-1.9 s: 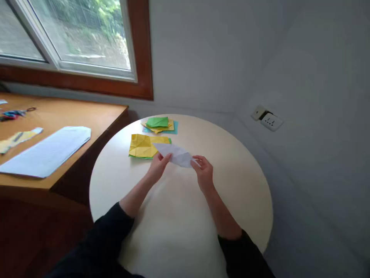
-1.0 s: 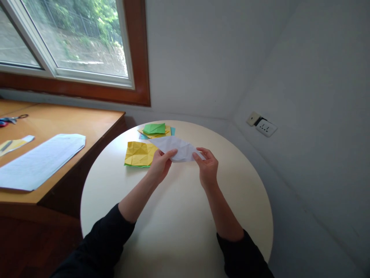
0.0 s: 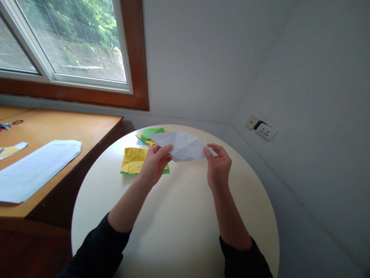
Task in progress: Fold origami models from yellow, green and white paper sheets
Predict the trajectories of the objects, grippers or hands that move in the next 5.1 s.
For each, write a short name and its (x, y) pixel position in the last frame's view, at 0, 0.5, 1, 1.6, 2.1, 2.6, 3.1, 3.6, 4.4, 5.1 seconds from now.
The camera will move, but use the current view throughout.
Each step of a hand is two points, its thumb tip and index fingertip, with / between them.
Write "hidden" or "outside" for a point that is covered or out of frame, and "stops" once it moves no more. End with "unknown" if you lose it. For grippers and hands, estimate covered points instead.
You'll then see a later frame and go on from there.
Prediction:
creased white paper square: (182, 146) (182, 153) (180, 156) (179, 155) (183, 167) (191, 160) (149, 147) (145, 152) (144, 155) (152, 153)
left hand: (173, 145)/(174, 143) (168, 143)/(170, 139) (169, 144)/(170, 144) (168, 145)/(167, 145) (176, 152)/(177, 152) (179, 164)/(172, 169) (136, 149)/(135, 153) (134, 154)/(131, 158) (131, 153)/(128, 154) (157, 159)/(157, 144)
right hand: (205, 148)/(206, 146) (206, 146)/(191, 145) (197, 154)/(190, 149) (196, 152)/(197, 150) (199, 149)/(196, 154) (209, 147)/(208, 152) (210, 148)/(210, 151) (214, 147)/(215, 149) (218, 146)/(218, 149) (201, 163)/(200, 163)

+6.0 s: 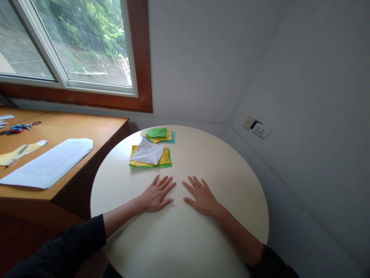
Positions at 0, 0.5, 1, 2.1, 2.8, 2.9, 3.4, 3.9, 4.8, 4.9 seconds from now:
creased white paper square: (148, 152) (148, 152) (148, 152) (148, 152) (149, 152) (149, 152) (166, 143) (164, 149) stops
creased yellow paper sheet: (162, 159) (162, 159) (162, 159) (162, 159) (162, 159) (162, 159) (153, 157) stops
large green paper sheet: (159, 166) (159, 166) (159, 166) (159, 166) (159, 166) (159, 166) (159, 166) (159, 166) (151, 167) (150, 166)

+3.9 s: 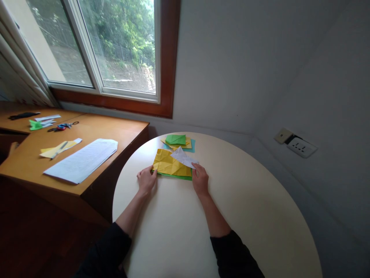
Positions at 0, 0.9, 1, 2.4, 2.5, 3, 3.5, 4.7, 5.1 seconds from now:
creased white paper square: (184, 158) (182, 159) (183, 159) (173, 161) stops
creased yellow paper sheet: (171, 165) (172, 166) (172, 166) (170, 160) (173, 157) (191, 183) (199, 195) (201, 198) (205, 210)
large green paper sheet: (176, 177) (170, 175) (169, 175) (163, 169) (161, 170) (163, 166) stops
left hand: (156, 170)/(156, 167) (168, 174)/(165, 164) (168, 174)/(164, 162) (153, 167)/(150, 164) (153, 166)/(150, 164) (162, 171)/(167, 174) (191, 189)/(189, 189) (195, 198)/(193, 183) (196, 213)/(199, 201)
right hand: (195, 169)/(190, 163) (175, 178)/(175, 167) (176, 177)/(176, 167) (179, 163)/(174, 158) (183, 162)/(179, 159) (208, 178)/(204, 176) (216, 196)/(212, 186) (216, 198)/(215, 189) (219, 199)/(212, 189)

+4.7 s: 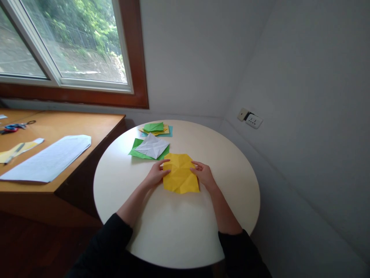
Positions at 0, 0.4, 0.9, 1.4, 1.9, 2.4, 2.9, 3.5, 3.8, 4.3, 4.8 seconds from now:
creased yellow paper sheet: (180, 173) (184, 182) (183, 186) (185, 188) (186, 190) (188, 192) (187, 189) (183, 161) (173, 177) (182, 189) (185, 177)
left hand: (172, 170)/(171, 160) (175, 183)/(177, 174) (183, 179)/(184, 169) (183, 182)/(179, 169) (184, 184)/(181, 169) (182, 213)/(190, 197) (173, 216)/(180, 200) (162, 168)/(166, 169) (152, 180)/(153, 179) (183, 230)/(182, 236) (168, 166)/(177, 162)
right hand: (190, 168)/(190, 162) (193, 168)/(187, 162) (182, 183)/(181, 172) (193, 188)/(191, 178) (185, 177)/(182, 169) (186, 177)/(183, 168) (192, 178)/(191, 168) (238, 167)/(229, 158) (213, 171)/(216, 161) (182, 184)/(184, 173) (186, 174)/(182, 167)

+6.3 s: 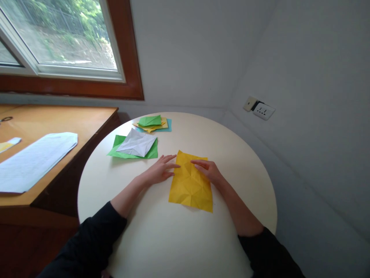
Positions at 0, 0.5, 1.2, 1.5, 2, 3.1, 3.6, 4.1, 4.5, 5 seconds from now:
creased yellow paper sheet: (191, 181) (191, 181) (182, 163) (184, 163) (189, 166) (186, 152) (184, 151) (183, 155) (183, 159) (184, 156)
left hand: (173, 174)/(180, 168) (178, 170)/(183, 167) (169, 157)/(169, 151) (169, 157)/(168, 152) (175, 163)/(175, 158) (173, 158)/(168, 161) (169, 155)/(165, 149) unknown
right hand: (195, 165)/(190, 162) (196, 164)/(192, 163) (205, 159)/(202, 151) (196, 168)/(197, 152) (198, 167)/(197, 159) (197, 162)/(200, 163) (198, 161)/(205, 160) (198, 166)/(194, 159) (201, 170)/(192, 160) (200, 173)/(191, 159)

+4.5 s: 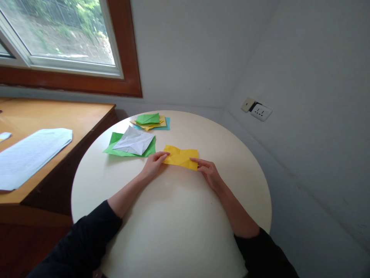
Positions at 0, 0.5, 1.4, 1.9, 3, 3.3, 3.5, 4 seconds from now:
creased yellow paper sheet: (181, 158) (183, 155) (181, 165) (179, 162) stops
left hand: (167, 155)/(170, 155) (175, 167)/(178, 159) (175, 176)/(182, 172) (175, 175)/(177, 175) (176, 169)/(173, 174) (175, 169)/(177, 169) (174, 169)/(181, 166) (174, 170)/(181, 168)
right hand: (198, 169)/(190, 159) (197, 172)/(189, 158) (193, 170)/(188, 167) (191, 173)/(187, 172) (189, 168)/(193, 171) (189, 168)/(192, 170) stops

